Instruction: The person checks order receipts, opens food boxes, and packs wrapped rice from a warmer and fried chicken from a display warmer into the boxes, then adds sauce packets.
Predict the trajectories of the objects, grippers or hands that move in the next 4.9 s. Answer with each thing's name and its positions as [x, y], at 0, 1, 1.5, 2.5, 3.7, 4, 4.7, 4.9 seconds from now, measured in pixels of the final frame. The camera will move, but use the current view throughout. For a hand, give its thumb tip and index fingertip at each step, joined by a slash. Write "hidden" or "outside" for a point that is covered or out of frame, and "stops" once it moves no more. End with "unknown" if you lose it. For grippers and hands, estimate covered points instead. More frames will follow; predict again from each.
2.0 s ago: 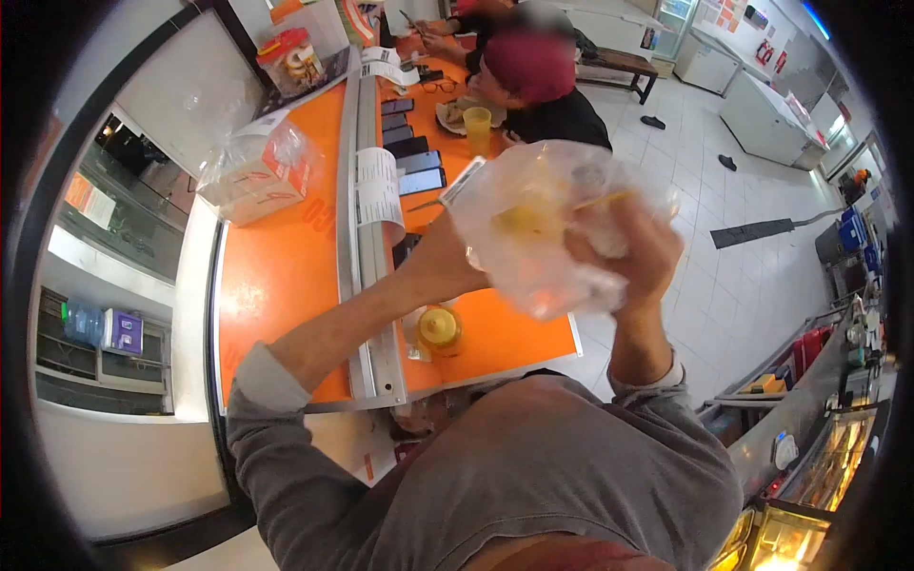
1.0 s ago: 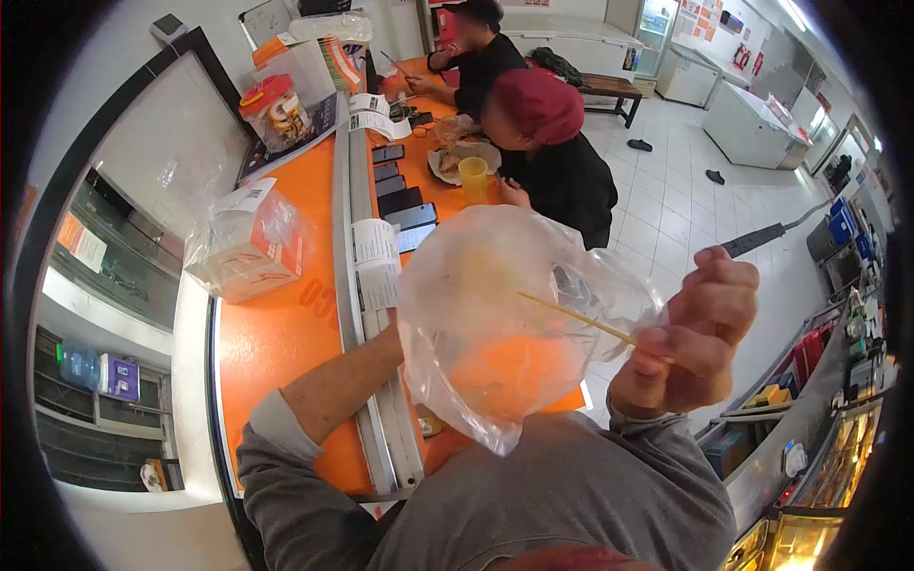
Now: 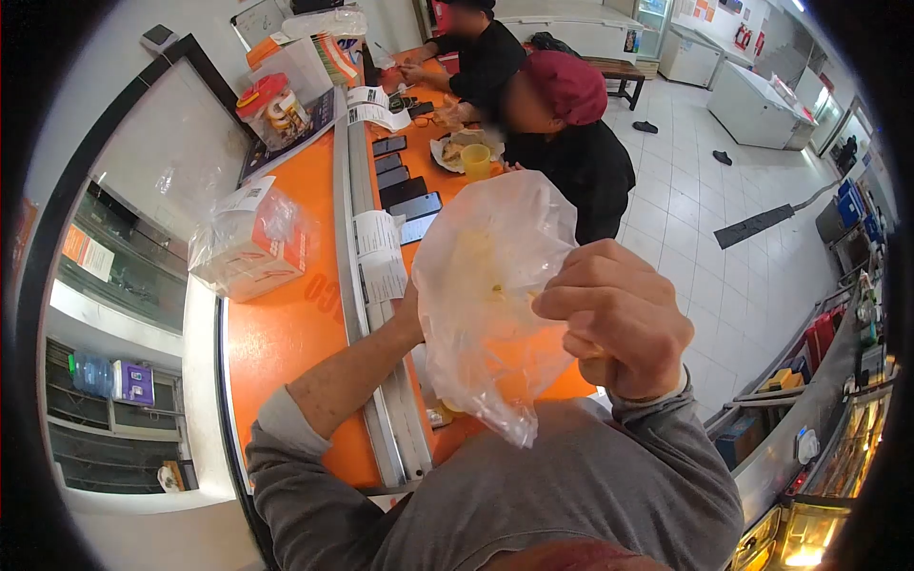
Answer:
clear plastic bag of fruit pieces: [493, 293] [502, 235] [533, 241] [499, 231] [498, 245] [508, 233] [527, 245] [527, 230]
wooden skewer: [526, 294] [561, 226] [553, 242] [541, 268] [550, 303] [557, 298] [569, 289] [572, 287]
left hand: [478, 279]/[482, 246] [497, 308]/[502, 264] [526, 316]/[520, 290] [492, 281]/[483, 238] [501, 286]/[495, 244] [507, 286]/[501, 244] stops
right hand: [538, 348]/[560, 322] [638, 191]/[656, 179] [580, 110]/[579, 121] [568, 334]/[614, 321] [576, 379]/[582, 366] [568, 363]/[569, 340] [574, 357]/[583, 349] [573, 346]/[585, 348]

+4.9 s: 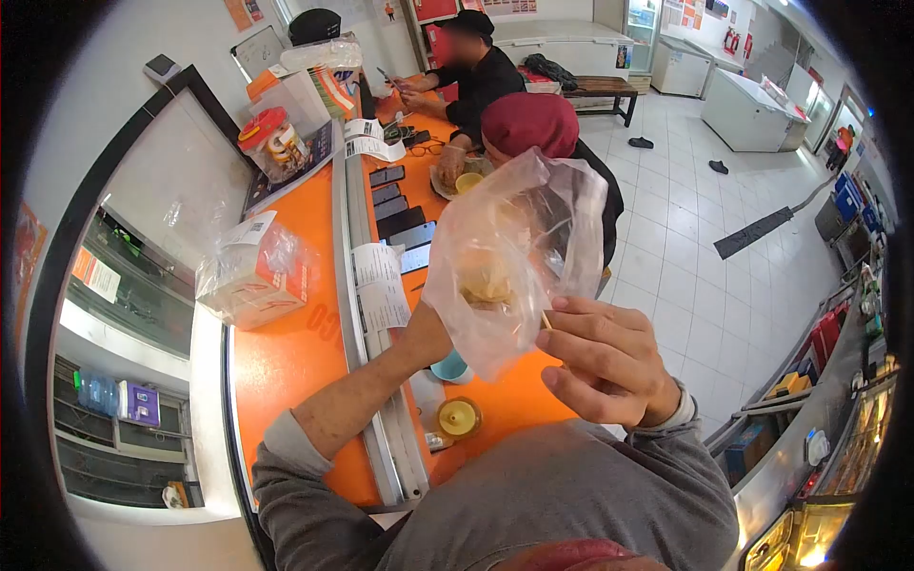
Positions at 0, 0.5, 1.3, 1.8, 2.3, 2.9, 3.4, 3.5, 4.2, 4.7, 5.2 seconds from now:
clear plastic bag of fruit pieces: [511, 260] [563, 308] [600, 420] [601, 370] [601, 380] [592, 308] [565, 301] [566, 272] [524, 220] [564, 285] [567, 293]
wooden skewer: [543, 315] [634, 307] [750, 322] [749, 423] [632, 466] [649, 371] [685, 275] [710, 328] [673, 416] [580, 290] [628, 254]
white order receipt with black stripe: hidden hidden hidden hidden hidden hidden hidden hidden [479, 316] [486, 346] [493, 378]
left hand: [497, 318]/[493, 277] [499, 346]/[505, 325] [506, 432]/[521, 414] [510, 421]/[530, 384] [510, 411]/[522, 389] [504, 391]/[515, 349] [499, 368]/[506, 326] [497, 352]/[500, 316] [472, 302]/[461, 278] [484, 332]/[484, 309] [504, 376]/[502, 348]
right hand: [547, 370]/[554, 372] [727, 370]/[717, 357] [780, 350]/[778, 336] [804, 467]/[809, 450] [730, 539]/[728, 514] [813, 400]/[804, 359] [782, 278]/[773, 260] [785, 300]/[777, 302] [659, 235]/[649, 235] [688, 324]/[678, 256] [571, 319]/[576, 279]

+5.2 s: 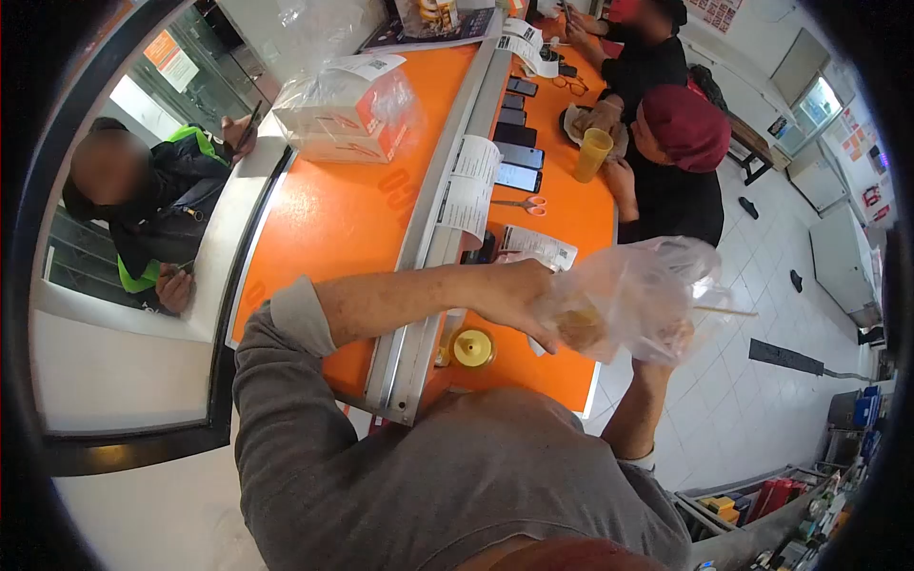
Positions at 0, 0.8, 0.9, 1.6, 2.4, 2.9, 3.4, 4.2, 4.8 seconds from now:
clear plastic bag of fruit pieces: [636, 300] [550, 332] [555, 333] stops
white order receipt with black stripe: [540, 340] [498, 323] [500, 323] [507, 358] [495, 352] [465, 400] hidden hidden [500, 379]
long white printed receipt: [470, 186] [470, 186] [470, 186] [470, 186] [473, 207] [274, 121] [238, 234] stops
left hand: [554, 345]/[563, 316] [505, 332]/[524, 324] [506, 332]/[516, 326] [513, 384]/[517, 364] [512, 366]/[513, 354] [448, 429]/[440, 410] [480, 407]/[497, 380] [461, 420]/[496, 386] [459, 392]/[481, 381]
right hand: [634, 329]/[657, 296] [574, 324]/[576, 314] [584, 321]/[606, 302] [554, 255]/[551, 251] [477, 211]/[487, 198] [301, 187]/[279, 138] [234, 246]/[229, 211] [231, 257]/[237, 228] [262, 315]/[254, 257]

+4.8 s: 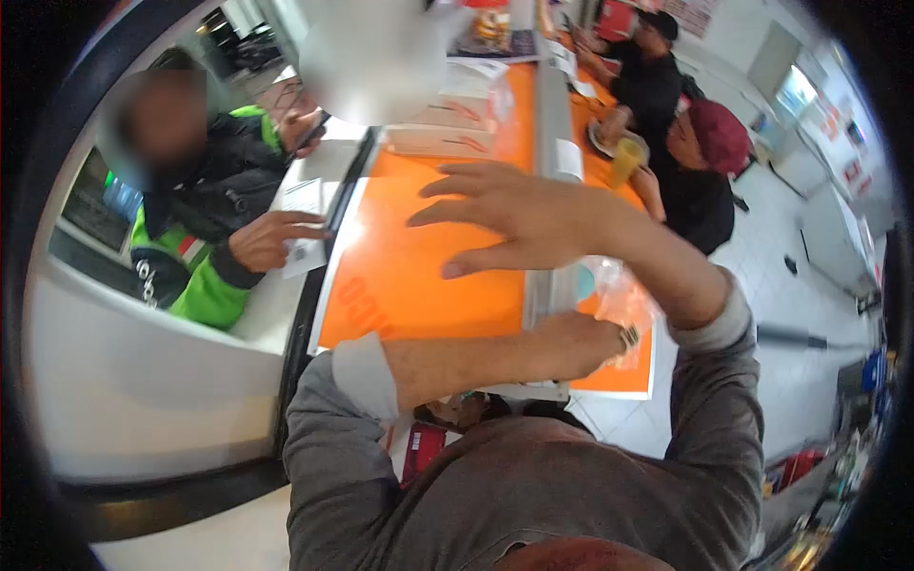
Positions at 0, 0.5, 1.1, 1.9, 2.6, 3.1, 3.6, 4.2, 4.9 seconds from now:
white order receipt with black stripe: [628, 340] [695, 240] [747, 329] [686, 391] [715, 393] [776, 485] hidden hidden hidden
left hand: [594, 360]/[609, 347] [677, 288]/[685, 223] [721, 360]/[737, 287] [658, 405]/[666, 369] [691, 391]/[696, 359] [758, 467]/[769, 445] [686, 416]/[688, 413] [787, 397]/[785, 394] [813, 397]/[811, 393]
right hand: [454, 275]/[423, 217] [763, 321]/[746, 305] [728, 324]/[720, 307] [654, 420]/[650, 428] [710, 411]/[695, 402] [768, 493]/[769, 488] unknown

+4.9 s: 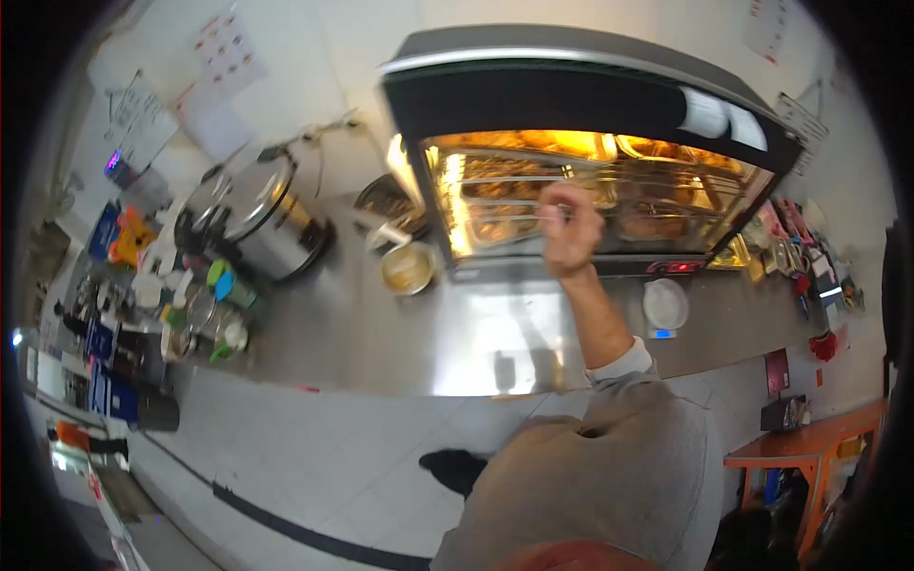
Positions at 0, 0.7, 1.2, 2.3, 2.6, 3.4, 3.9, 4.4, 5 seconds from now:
red and green paper food box: hidden hidden hidden [161, 221] [156, 223] [142, 225] [142, 231] [129, 262] [165, 296]
red and green paper food box: hidden hidden hidden hidden hidden [149, 222] [134, 226] [145, 242] [265, 340]
left hand: [444, 542]/[447, 545] [219, 380]/[219, 378] [164, 256]/[163, 253] [151, 230]/[152, 230] [138, 234]/[140, 236] [126, 233]/[127, 237] [122, 235]/[126, 239] [110, 272]/[112, 271] [126, 295]/[131, 287]
right hand: [548, 204]/[547, 189] [221, 292]/[225, 280] [149, 312]/[151, 307] [144, 237]/[151, 226] [145, 232]/[151, 224] [139, 225]/[145, 215] [122, 235]/[120, 223] [143, 245]/[149, 236] [280, 367]/[296, 370]

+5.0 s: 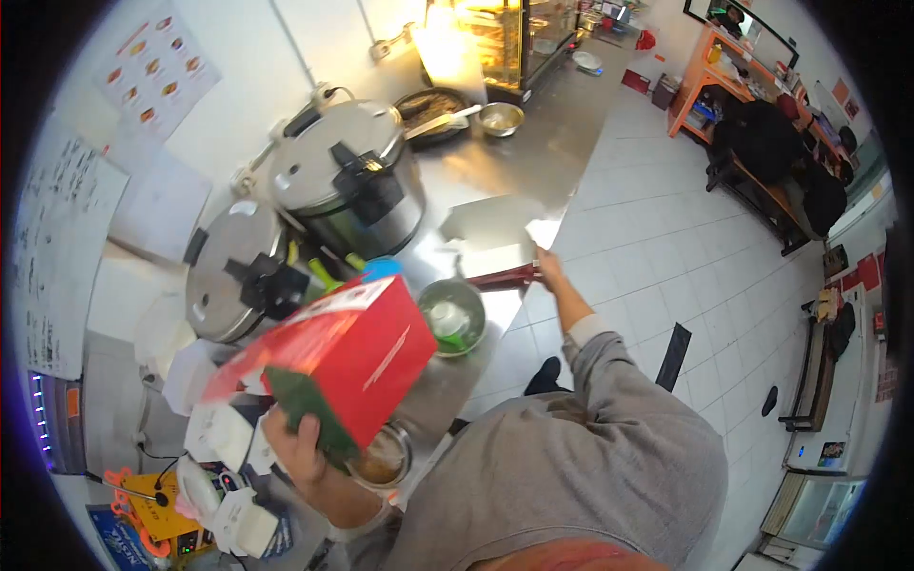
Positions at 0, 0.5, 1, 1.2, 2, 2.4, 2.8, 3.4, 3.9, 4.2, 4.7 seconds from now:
red and green paper food box: [343, 368] [567, 183] [512, 173] [506, 165] stops
red and green paper food box: hidden hidden [639, 109] [628, 98] [581, 80] [555, 111] stops
red and green paper food box: [493, 250] [482, 246] [482, 246] [482, 246] [482, 246] [482, 246] [485, 247] [501, 195] [514, 159] [539, 146] [505, 193]
red and green paper food box: hidden hidden hidden hidden hidden hidden hidden hidden hidden [585, 57] [582, 93]
left hand: [307, 417]/[294, 397] [602, 176]/[600, 195] [553, 145]/[544, 158] [551, 138]/[538, 151] [571, 73]/[555, 74] [578, 106]/[554, 111] [487, 255]/[479, 272] [537, 219]/[477, 208] [539, 176]/[505, 151] [560, 163]/[523, 138] [542, 211]/[509, 223]
right hand: [532, 242]/[530, 248] [613, 206]/[621, 165] [665, 118]/[656, 122] [659, 103]/[647, 105] [600, 62]/[596, 62] [578, 99]/[573, 99] [556, 100]/[549, 101] [493, 150]/[486, 156] [522, 167]/[518, 181] [577, 105]/[576, 111] [566, 126]/[566, 123]

